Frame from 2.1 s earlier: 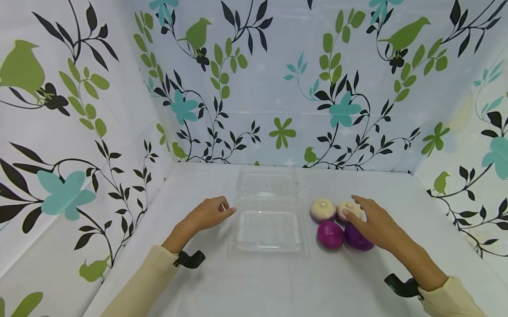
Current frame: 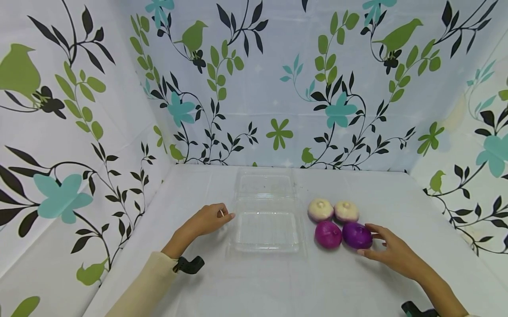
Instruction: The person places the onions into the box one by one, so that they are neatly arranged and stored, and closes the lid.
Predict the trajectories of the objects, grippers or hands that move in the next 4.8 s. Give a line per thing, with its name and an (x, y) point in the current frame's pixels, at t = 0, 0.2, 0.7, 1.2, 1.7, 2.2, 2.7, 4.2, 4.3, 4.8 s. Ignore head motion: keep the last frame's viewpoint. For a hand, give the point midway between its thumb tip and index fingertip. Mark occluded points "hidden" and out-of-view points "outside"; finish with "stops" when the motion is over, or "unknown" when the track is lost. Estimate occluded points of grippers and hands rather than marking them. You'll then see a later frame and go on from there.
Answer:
dark purple onion: (357, 235) (357, 235) (357, 235) (357, 236) (358, 231) (342, 218) (320, 209) (271, 210) (269, 212) (260, 218)
right hand: (357, 237) (357, 236) (357, 237) (356, 237) (358, 231) (343, 219) (321, 209) (271, 210) (268, 212) (259, 218)

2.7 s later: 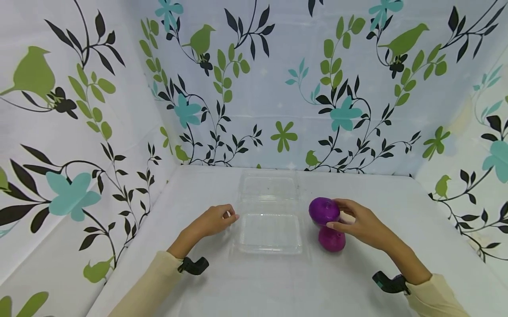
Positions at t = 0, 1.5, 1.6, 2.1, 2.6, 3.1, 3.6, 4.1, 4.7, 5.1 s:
dark purple onion: (324, 211) (275, 211) (273, 213) (264, 220) (259, 219) (255, 218) stops
right hand: (325, 212) (275, 211) (273, 213) (263, 219) (257, 222) (254, 221) (253, 221) (255, 220) (271, 206) (293, 205)

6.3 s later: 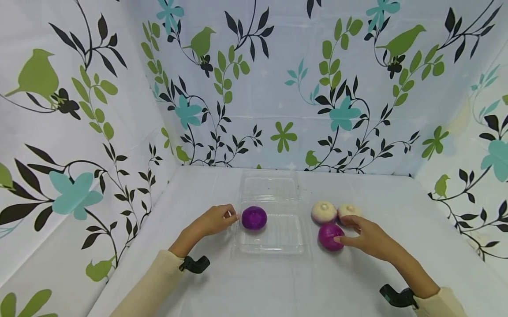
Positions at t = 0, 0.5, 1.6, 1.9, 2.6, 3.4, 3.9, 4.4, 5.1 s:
magenta onion: (331, 237) (331, 237) (331, 236) (330, 236) (330, 236) (326, 218) (313, 211) (296, 208) (284, 212)
right hand: (333, 228) (333, 237) (332, 238) (331, 238) (330, 238) (326, 221) (313, 213) (296, 209) (283, 214)

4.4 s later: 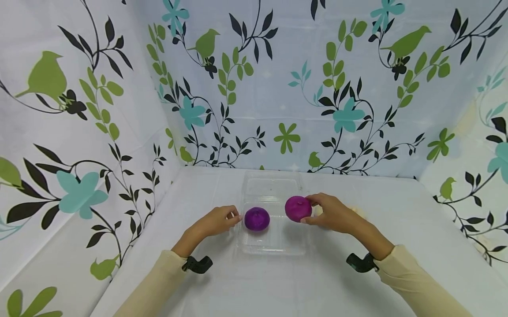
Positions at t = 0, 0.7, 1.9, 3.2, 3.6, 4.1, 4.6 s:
magenta onion: (298, 209) (287, 213) (281, 218) stops
right hand: (299, 210) (286, 215) (281, 223) (317, 194) (335, 195) (353, 205) (352, 216)

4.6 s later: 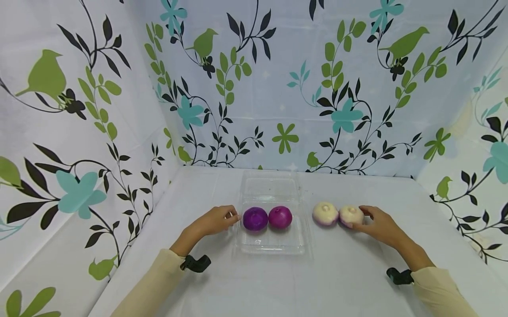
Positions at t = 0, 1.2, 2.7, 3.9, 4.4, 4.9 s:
white and purple onion: (351, 217) (352, 213) (311, 206) (271, 223) (262, 229) (256, 228)
right hand: (350, 216) (352, 214) (312, 204) (268, 224) (259, 228) (254, 229)

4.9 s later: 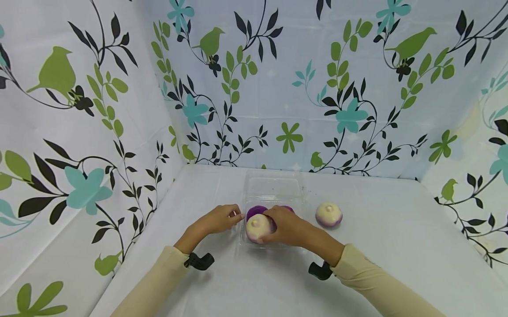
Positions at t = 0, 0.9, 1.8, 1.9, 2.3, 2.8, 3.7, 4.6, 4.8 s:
right hand: (256, 229) (252, 229) (292, 199) (300, 197) (324, 197) (330, 205) (327, 214) (328, 211) (328, 208)

